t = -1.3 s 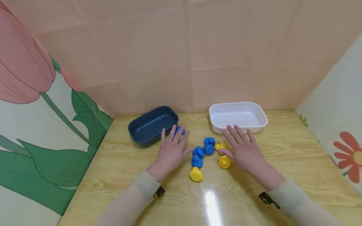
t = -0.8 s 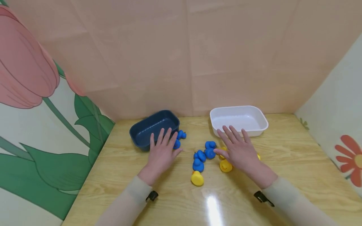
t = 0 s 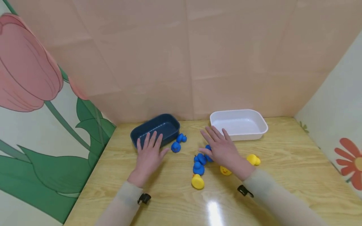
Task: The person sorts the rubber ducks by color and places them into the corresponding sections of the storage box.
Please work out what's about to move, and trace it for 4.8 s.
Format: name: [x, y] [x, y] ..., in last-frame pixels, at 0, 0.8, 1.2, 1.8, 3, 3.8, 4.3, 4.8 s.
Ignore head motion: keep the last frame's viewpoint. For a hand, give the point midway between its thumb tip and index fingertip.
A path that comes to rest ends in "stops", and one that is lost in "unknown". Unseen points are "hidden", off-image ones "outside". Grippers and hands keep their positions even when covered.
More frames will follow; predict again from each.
dark blue tray: [155, 131] [155, 131] [155, 131] [155, 131] [160, 131] [170, 129] [176, 129] [180, 128]
right hand: [208, 140] [196, 139] [190, 138] [184, 135] [187, 137] [196, 141] [202, 143] [205, 142]

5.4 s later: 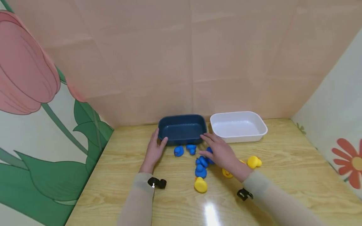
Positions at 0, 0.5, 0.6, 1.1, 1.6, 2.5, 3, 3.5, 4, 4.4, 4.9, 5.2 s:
blue rubber duck: [191, 149] [191, 149] [191, 149] [191, 149] [191, 149] [191, 148] [192, 147] [192, 138] [194, 126] [194, 123] [189, 127] [187, 124]
right hand: [207, 144] [203, 146] [202, 147] [199, 148] [198, 148] [198, 150] [199, 149] [200, 140] [201, 128] [201, 124] stops

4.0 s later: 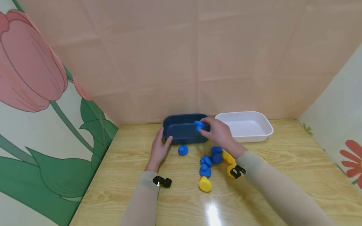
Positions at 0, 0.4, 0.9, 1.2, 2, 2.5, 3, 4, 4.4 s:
blue rubber duck: [199, 126] [199, 123] [194, 126] [191, 124] stops
right hand: [206, 127] [205, 124] [205, 121] [205, 122] [197, 137] [190, 147] [188, 151] [189, 153] [189, 154]

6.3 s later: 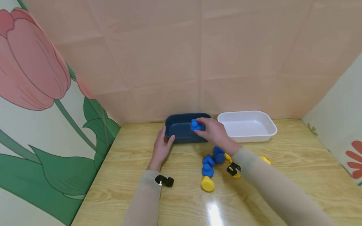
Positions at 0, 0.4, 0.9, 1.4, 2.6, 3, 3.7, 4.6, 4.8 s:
blue rubber duck: [218, 149] [218, 149] [218, 149] [218, 149] [218, 149] [218, 149] [219, 149] [213, 133] [210, 130]
right hand: [201, 126] [203, 122] [209, 123] [216, 127] [227, 147] [227, 148] [227, 148] [222, 133] [218, 129]

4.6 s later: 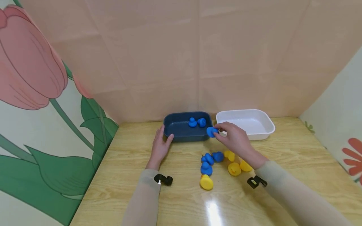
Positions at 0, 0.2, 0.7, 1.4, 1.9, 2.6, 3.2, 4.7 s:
blue rubber duck: [212, 132] [209, 129] [204, 123] [199, 131] stops
right hand: [220, 132] [217, 128] [212, 122] [210, 119] [215, 124] [221, 141] [224, 152] [227, 150]

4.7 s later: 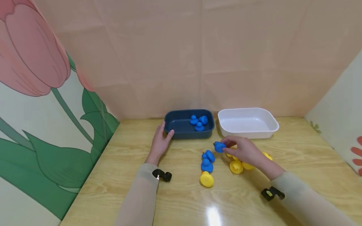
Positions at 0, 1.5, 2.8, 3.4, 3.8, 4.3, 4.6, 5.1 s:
blue rubber duck: [219, 147] [208, 118] [202, 124] stops
right hand: [228, 147] [217, 118] [217, 124] [217, 136] [217, 145] [217, 153] stops

